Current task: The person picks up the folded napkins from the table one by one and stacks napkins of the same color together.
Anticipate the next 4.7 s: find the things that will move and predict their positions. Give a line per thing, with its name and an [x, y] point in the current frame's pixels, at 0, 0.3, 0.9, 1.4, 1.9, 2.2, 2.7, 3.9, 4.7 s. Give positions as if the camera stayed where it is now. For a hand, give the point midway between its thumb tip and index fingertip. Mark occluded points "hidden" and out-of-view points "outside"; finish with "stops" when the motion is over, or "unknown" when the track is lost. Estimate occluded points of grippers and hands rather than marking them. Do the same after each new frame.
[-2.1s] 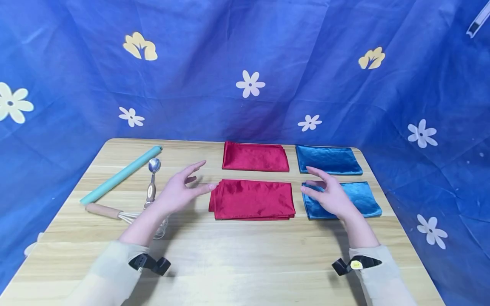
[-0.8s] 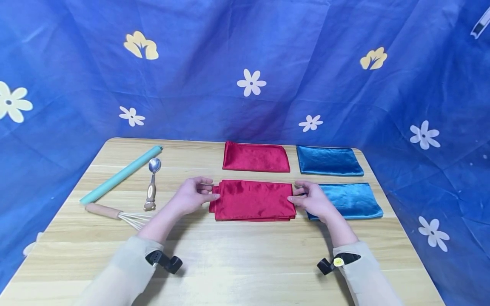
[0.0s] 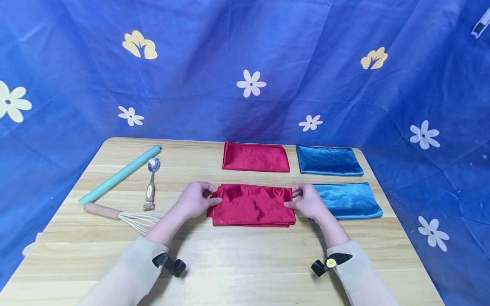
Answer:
folded red satin napkin: [253, 205] [252, 205] [252, 205] [252, 205] [251, 205] [251, 203] [252, 197] [258, 163] [256, 154]
left hand: [205, 199] [207, 197] [206, 191] [207, 196] [207, 190] [209, 192] [206, 188] [213, 154] [213, 146]
right hand: [275, 200] [275, 199] [274, 200] [275, 202] [275, 199] [275, 197] [278, 189] [284, 157] [278, 147]

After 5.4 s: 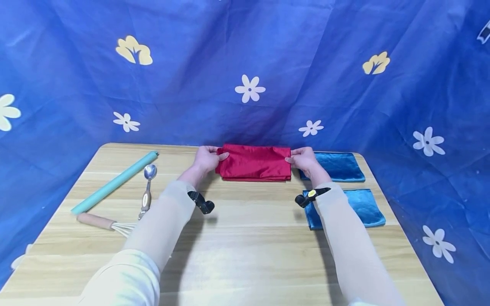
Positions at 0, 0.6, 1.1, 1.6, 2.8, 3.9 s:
left hand: [213, 153] [209, 159] [209, 159] [209, 159] [201, 159] [220, 171]
right hand: [275, 156] [274, 159] [273, 158] [274, 159] [274, 160] [318, 172]

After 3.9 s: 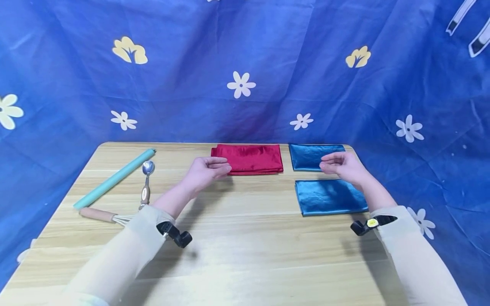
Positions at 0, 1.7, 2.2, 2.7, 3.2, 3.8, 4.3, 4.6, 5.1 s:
folded blue satin napkin: [332, 197] [332, 196] [331, 199] [331, 202] [329, 203] [329, 200] [329, 199] [328, 193] [323, 181]
left hand: [215, 164] [285, 190] [291, 193] [290, 198] [287, 197] [287, 195] [284, 192] [282, 186] [278, 175]
right hand: [309, 163] [350, 185] [346, 190] [345, 192] [344, 196] [346, 193] [346, 192] [345, 187] [344, 175]

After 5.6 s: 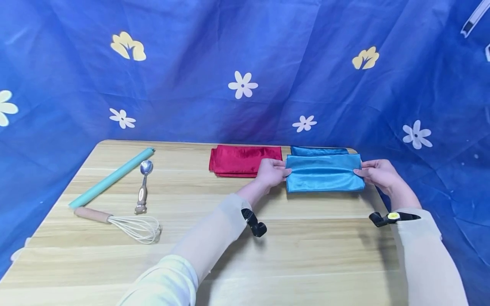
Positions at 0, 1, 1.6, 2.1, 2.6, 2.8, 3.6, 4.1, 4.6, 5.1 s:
folded blue satin napkin: [325, 173] [323, 159] stops
left hand: [277, 168] [280, 156] stops
right hand: [345, 167] [340, 156] [337, 160] [340, 157] [339, 159] [340, 160] [341, 161] [341, 161] [344, 159] unknown

